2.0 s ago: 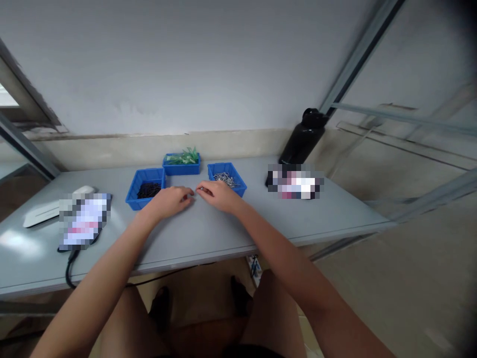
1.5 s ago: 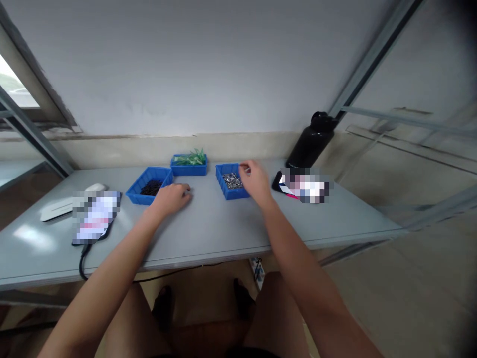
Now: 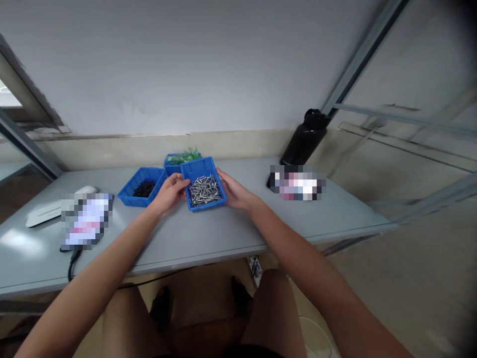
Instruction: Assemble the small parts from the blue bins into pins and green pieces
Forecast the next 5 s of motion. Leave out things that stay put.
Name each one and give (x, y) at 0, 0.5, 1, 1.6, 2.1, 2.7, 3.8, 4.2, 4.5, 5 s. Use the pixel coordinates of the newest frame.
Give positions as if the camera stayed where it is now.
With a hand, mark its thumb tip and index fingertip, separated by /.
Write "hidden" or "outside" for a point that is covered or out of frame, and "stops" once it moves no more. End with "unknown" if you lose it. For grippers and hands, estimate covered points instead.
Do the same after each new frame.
blue plastic bin: (203, 184) (213, 175) (218, 175) (216, 177) (210, 176) (202, 175) (225, 171) (220, 170) (227, 168) (226, 173)
pile of silver pins: (204, 190) (212, 183) (209, 184) (198, 192) (196, 194) stops
left hand: (192, 181)/(183, 180) (192, 188)/(191, 187) (198, 217)/(185, 183) (202, 214)/(177, 194) (201, 214)/(177, 194) (201, 213)/(177, 193) (200, 212)/(180, 190) (200, 213)/(180, 191) (200, 212)/(180, 191) (201, 211)/(183, 186)
right hand: (212, 167)/(199, 178) (223, 162)/(206, 171) (224, 161)/(211, 169) (218, 166)/(210, 171) unknown

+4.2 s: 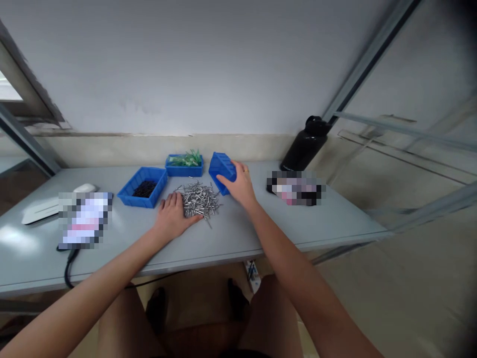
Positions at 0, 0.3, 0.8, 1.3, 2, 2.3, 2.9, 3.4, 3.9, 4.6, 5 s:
blue plastic bin: (143, 187) (143, 187) (143, 187) (143, 187) (147, 189) (149, 188) (154, 186) (165, 186) (170, 181) (175, 179) (181, 177)
pile of black screws: (145, 189) (145, 189) (145, 189) (145, 189) (147, 192) (149, 191) (156, 189) (174, 189) (180, 192) (183, 196) (187, 196)
left hand: (200, 215)/(181, 192) (200, 215)/(181, 192) (202, 213)/(184, 187) (193, 198)/(184, 177) (135, 185)/(133, 189) (142, 180)/(140, 184) (154, 174)/(147, 176) (167, 185)/(164, 169) (174, 188)/(169, 171) (181, 187)/(176, 171) (185, 191)/(177, 167)
right hand: (221, 174)/(230, 160) (235, 168)/(239, 165) (239, 176)/(244, 168) (232, 171)/(232, 165) (188, 231)/(189, 227) (196, 214)/(197, 213) (195, 214)/(192, 210) stops

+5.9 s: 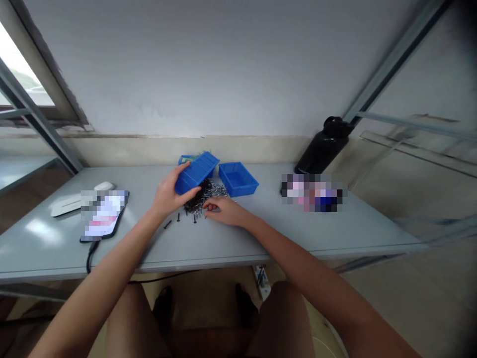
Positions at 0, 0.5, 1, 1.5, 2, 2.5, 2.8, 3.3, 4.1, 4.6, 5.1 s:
blue plastic bin: (197, 173) (178, 163) (163, 174) (155, 181) stops
blue plastic bin: (190, 160) (190, 160) (190, 160) (190, 160) (190, 160) (175, 168) (177, 167) (182, 171) (204, 167) (204, 171) (199, 171)
pile of small green bags: (200, 160) (200, 160) (200, 160) (200, 160) (200, 160) (187, 160) (189, 160) (192, 163) (201, 166) (204, 173) (203, 179)
left hand: (199, 188)/(189, 164) (176, 170)/(163, 155) unknown
right hand: (205, 214)/(203, 210) (205, 213)/(203, 210) (207, 208)/(204, 207) (214, 193)/(211, 195) (200, 167)/(196, 165) (193, 174)/(191, 168) (195, 170)/(193, 166) (202, 171)/(199, 170) (198, 173)/(199, 171) (215, 168)/(218, 170) (216, 163)/(217, 163)

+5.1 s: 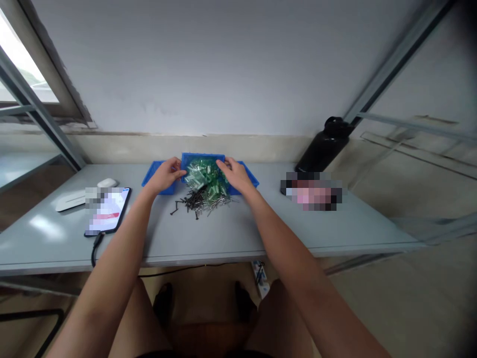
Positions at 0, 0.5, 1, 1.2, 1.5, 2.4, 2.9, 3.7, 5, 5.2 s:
blue plastic bin: (203, 166) (204, 163) (205, 158) (205, 156) (203, 157) (201, 165) (203, 156) (197, 150) (200, 163) (199, 163)
pile of small green bags: (206, 176) (206, 184) (205, 184) (204, 186) (204, 190) stops
left hand: (187, 172)/(180, 170) (186, 174)/(180, 172) (185, 169)/(179, 169) (184, 168)/(177, 168) (181, 169)/(179, 168) (180, 177)/(177, 178) (179, 168)/(177, 168) (175, 159)/(174, 154) (186, 174)/(190, 172) (189, 178)/(191, 173)
right hand: (217, 161)/(218, 161) (223, 162)/(224, 162) (226, 160)/(226, 158) (226, 159)/(227, 157) (225, 164)/(227, 163) (224, 174)/(225, 172) (224, 165)/(226, 164) (220, 158)/(221, 158) (213, 156)/(217, 157) (211, 160)/(212, 157)

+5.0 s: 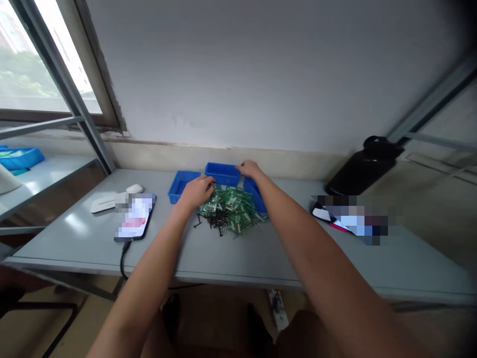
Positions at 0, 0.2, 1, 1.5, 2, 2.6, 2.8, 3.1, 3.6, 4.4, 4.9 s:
blue plastic bin: (256, 194) (256, 194) (256, 194) (266, 194) (271, 197) (276, 196) stops
pile of black screws: (215, 220) (215, 220) (215, 220) (215, 220) (215, 220) (215, 221) (210, 216) (207, 218) (208, 214) (210, 209) (211, 210)
pile of small green bags: (230, 207) (230, 207) (232, 208) (230, 207) (230, 207) (236, 202) (233, 197) (234, 196) (238, 198) (241, 197) (246, 196)
left hand: (212, 186)/(216, 183) (214, 189)/(216, 185) (214, 196)/(218, 197) (210, 186)/(210, 186) (201, 184)/(203, 183) (221, 216)/(220, 214) (216, 205)/(218, 205) (214, 202)/(217, 203) (212, 200)/(216, 201) (214, 197)/(216, 195) (216, 195)/(217, 189)
right hand: (236, 168)/(240, 169) (236, 172)/(236, 168) (217, 183)/(219, 190) (251, 185)/(247, 184) (264, 192)/(261, 194) (246, 222)/(244, 220) (238, 212)/(236, 211) (232, 212)/(228, 211) (211, 233)/(206, 228) (214, 226)/(207, 225) (222, 214)/(217, 213)

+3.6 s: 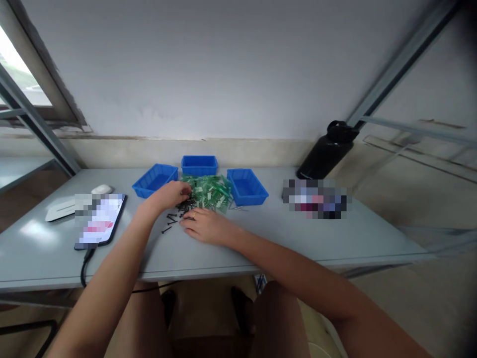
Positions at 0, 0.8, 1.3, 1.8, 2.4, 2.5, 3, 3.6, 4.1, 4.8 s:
pile of black screws: (182, 211) (184, 205) (184, 206) (192, 208) stops
single small green bag: hidden hidden hidden hidden (222, 169) (214, 167) (212, 178) (209, 182) (207, 183) (213, 175)
left hand: (186, 196)/(191, 196) (187, 192)/(191, 190) (189, 191)/(192, 183) (169, 186)/(168, 185) (195, 179)/(195, 174) (203, 180)/(203, 179) (205, 180)/(204, 185) (202, 173)/(202, 172) (207, 181)/(203, 182) (208, 182)/(205, 181)
right hand: (185, 230)/(180, 225) (188, 222)/(182, 222) (195, 209)/(192, 209) (232, 183)/(226, 182) (230, 172)/(227, 173) (225, 171)/(225, 172) (217, 178)/(222, 184) (219, 177)/(216, 178) (211, 188)/(210, 184) (215, 182)/(214, 181)

